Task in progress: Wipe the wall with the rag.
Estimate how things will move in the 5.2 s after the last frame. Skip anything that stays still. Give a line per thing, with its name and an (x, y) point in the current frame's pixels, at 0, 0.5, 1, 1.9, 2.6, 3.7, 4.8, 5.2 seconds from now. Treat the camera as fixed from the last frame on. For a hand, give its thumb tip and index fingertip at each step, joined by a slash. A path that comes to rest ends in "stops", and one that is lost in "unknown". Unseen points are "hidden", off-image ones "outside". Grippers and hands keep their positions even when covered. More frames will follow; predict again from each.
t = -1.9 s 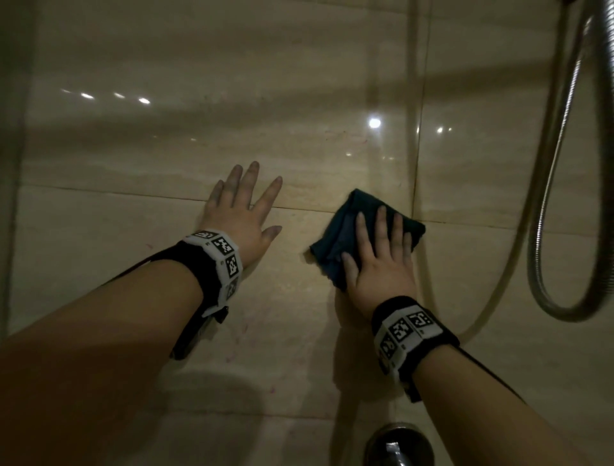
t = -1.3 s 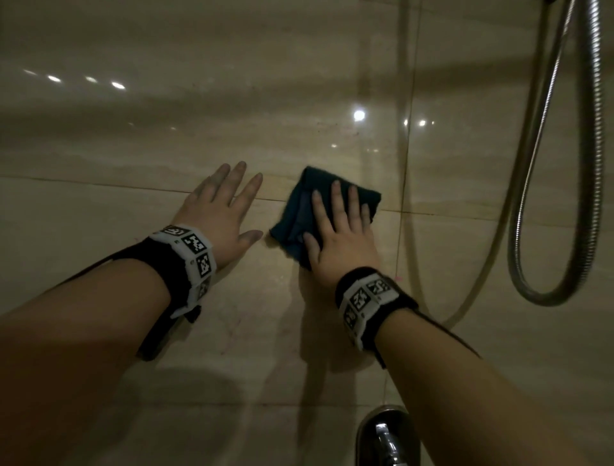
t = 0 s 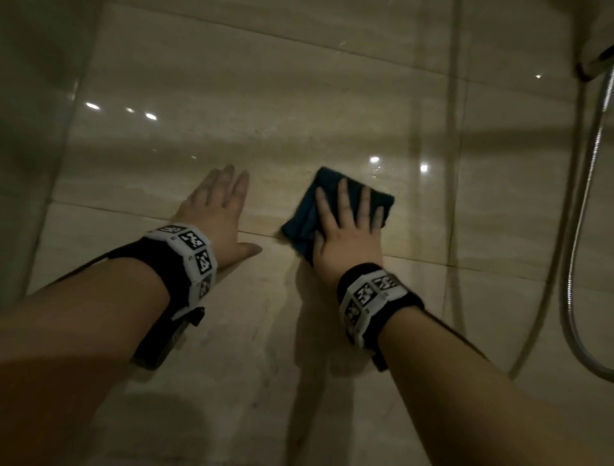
dark teal rag: (337, 213) (380, 178) (314, 200) (242, 217) (167, 289) (158, 242) (229, 321) (289, 253)
left hand: (263, 246)/(244, 169) (268, 245)/(259, 164) (206, 237)/(177, 163) (104, 239)/(144, 186) (100, 257)/(139, 204) (29, 319)/(54, 249) (139, 283)/(152, 229) (209, 282)/(216, 230)
right hand: (313, 225)/(320, 184) (359, 183)/(374, 149) (290, 212)/(295, 170) (214, 227)/(223, 185) (140, 309)/(133, 264) (116, 261)/(120, 215) (200, 343)/(204, 297) (261, 267)/(271, 226)

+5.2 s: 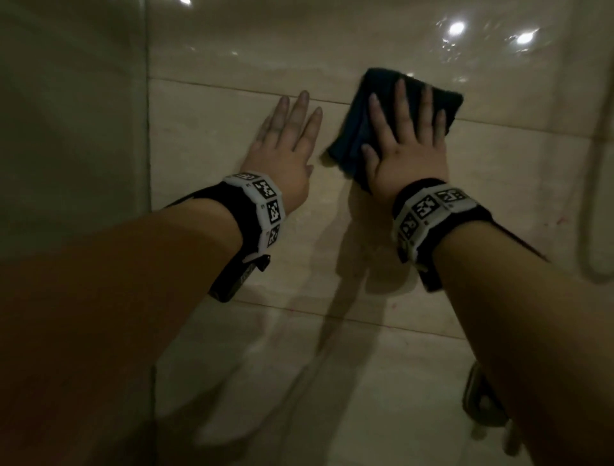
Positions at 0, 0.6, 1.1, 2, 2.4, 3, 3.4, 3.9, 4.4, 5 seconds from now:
dark teal rag: (395, 127) (417, 162) (438, 215) (505, 226) (555, 186) (531, 236) (579, 166) (547, 247) (534, 216) (519, 264)
left hand: (309, 161)/(315, 102) (339, 174)/(328, 115) (351, 178)/(331, 115) (467, 169)/(477, 112) (478, 178)/(467, 121) (471, 193)/(466, 135) (472, 193)/(468, 135) (470, 199)/(468, 143) (439, 205)/(456, 154) (437, 238)/(451, 189)
right hand: (364, 144)/(375, 95) (386, 175)/(404, 130) (411, 227)/(429, 185) (476, 241)/(483, 200) (528, 200)/(535, 155) (496, 249)/(523, 209) (546, 181)/(573, 132) (512, 259)/(539, 218) (497, 229)/(528, 189) (490, 278)/(507, 238)

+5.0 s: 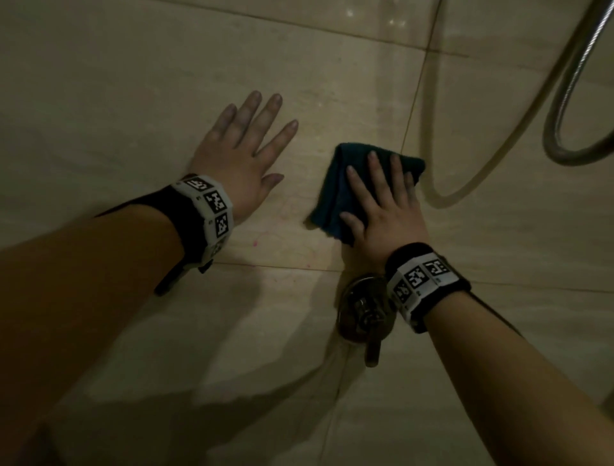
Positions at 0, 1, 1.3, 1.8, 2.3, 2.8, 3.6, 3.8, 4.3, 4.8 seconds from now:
dark teal rag: (366, 192) (298, 194) (336, 218) (267, 231) (305, 248) (240, 249) (191, 273) (150, 222) (122, 285) (166, 129)
left hand: (285, 169)/(292, 112) (247, 178)/(257, 129) (251, 183)/(253, 130) (228, 190)/(218, 133) (191, 228)/(186, 176) (117, 245)/(105, 188) (83, 268)/(76, 209) (54, 277)/(36, 213) (25, 281)/(18, 220) (51, 242)/(33, 178)
right hand: (344, 209)/(353, 165) (275, 223)/(265, 175) (315, 243)/(312, 201) (248, 256)/(235, 213) (288, 277)/(279, 238) (230, 283)/(213, 239) (199, 312)/(162, 269) (136, 246)/(110, 206) (121, 314)/(84, 285) (141, 159)/(137, 102)

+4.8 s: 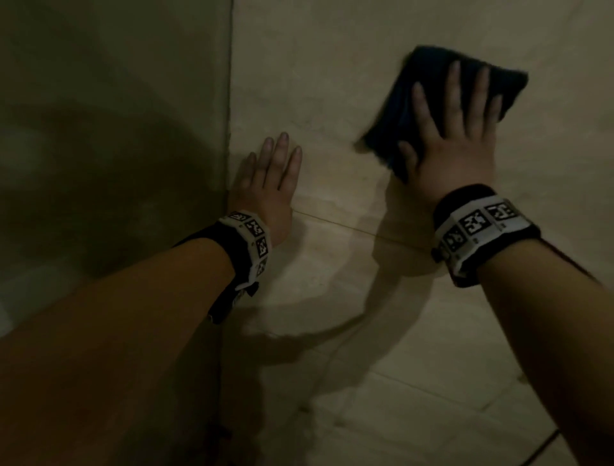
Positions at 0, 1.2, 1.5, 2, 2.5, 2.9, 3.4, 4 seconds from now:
dark teal rag: (441, 110) (427, 258) (518, 233) (580, 230) (579, 245) (518, 243) (391, 218) (318, 224)
left hand: (288, 201)/(295, 144) (397, 211)/(422, 144) (436, 230)/(467, 166) (496, 225)/(520, 161) (490, 230)/(517, 167) (427, 221)/(430, 154) (311, 207)/(313, 155) (242, 210)/(259, 160)
right hand: (401, 138)/(419, 81) (414, 284)/(410, 248) (492, 254)/(496, 209) (529, 251)/(563, 205) (544, 275)/(549, 224) (490, 269)/(495, 225) (379, 260)/(367, 206) (316, 251)/(289, 215)

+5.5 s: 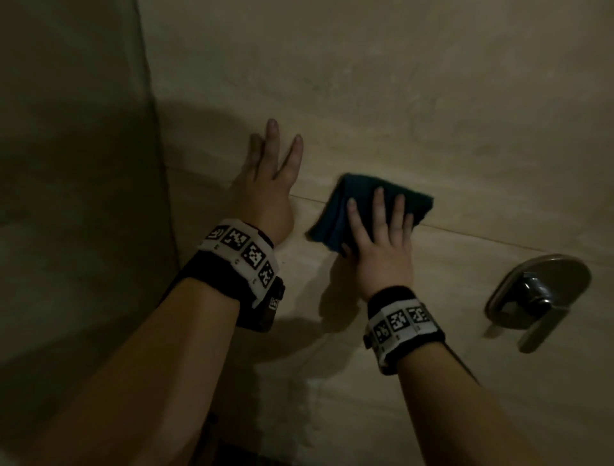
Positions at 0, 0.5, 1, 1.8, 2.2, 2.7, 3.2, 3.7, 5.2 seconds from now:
dark teal rag: (369, 212) (438, 175) (435, 234) (495, 232) (581, 158) outside (549, 156) (581, 48) (393, 148)
left hand: (274, 192)/(296, 131) (294, 220)/(310, 166) (338, 212)/(358, 165) (394, 211)/(445, 163) (407, 208)/(449, 157) (460, 142)/(498, 65) (427, 157)/(485, 85) (424, 140)/(451, 52) (298, 159)/(293, 80)
right hand: (343, 240)/(352, 196) (393, 194)/(439, 155) (396, 252)/(433, 220) (454, 243)/(516, 214) (526, 163)/(610, 128) (580, 111)/outside (495, 183)/(549, 122) (506, 95)/(570, 8) (361, 180)/(367, 118)

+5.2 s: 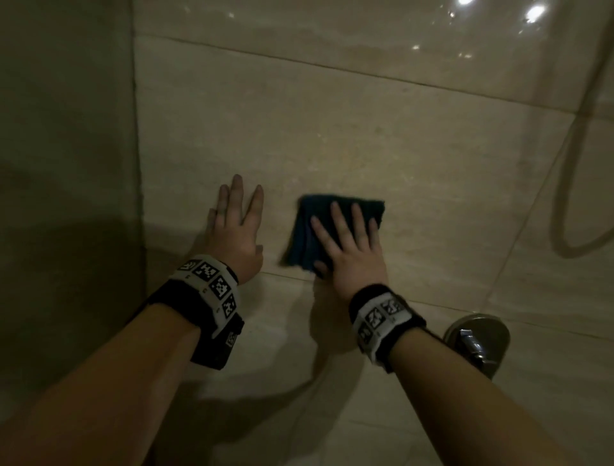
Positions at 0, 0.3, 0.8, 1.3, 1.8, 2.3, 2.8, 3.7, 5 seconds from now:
dark teal rag: (336, 233) (335, 101) (278, 231) (255, 91) (224, 206) (263, 76) (312, 41) (399, 32) (503, 30)
left hand: (261, 241)/(256, 184) (249, 227)/(240, 170) (214, 220)/(216, 169) (197, 213)/(187, 160) (169, 225)/(150, 166) (196, 158)/(173, 99) (237, 131)/(228, 70) (304, 116)/(295, 51) (410, 96)/(412, 24)
right hand: (313, 257)/(313, 211) (299, 134)/(317, 74) (264, 260)/(254, 216) (230, 131)/(226, 67) (217, 241)/(196, 197) (238, 110)/(235, 43) (285, 74)/(291, 8) (368, 64)/outside (460, 62)/outside

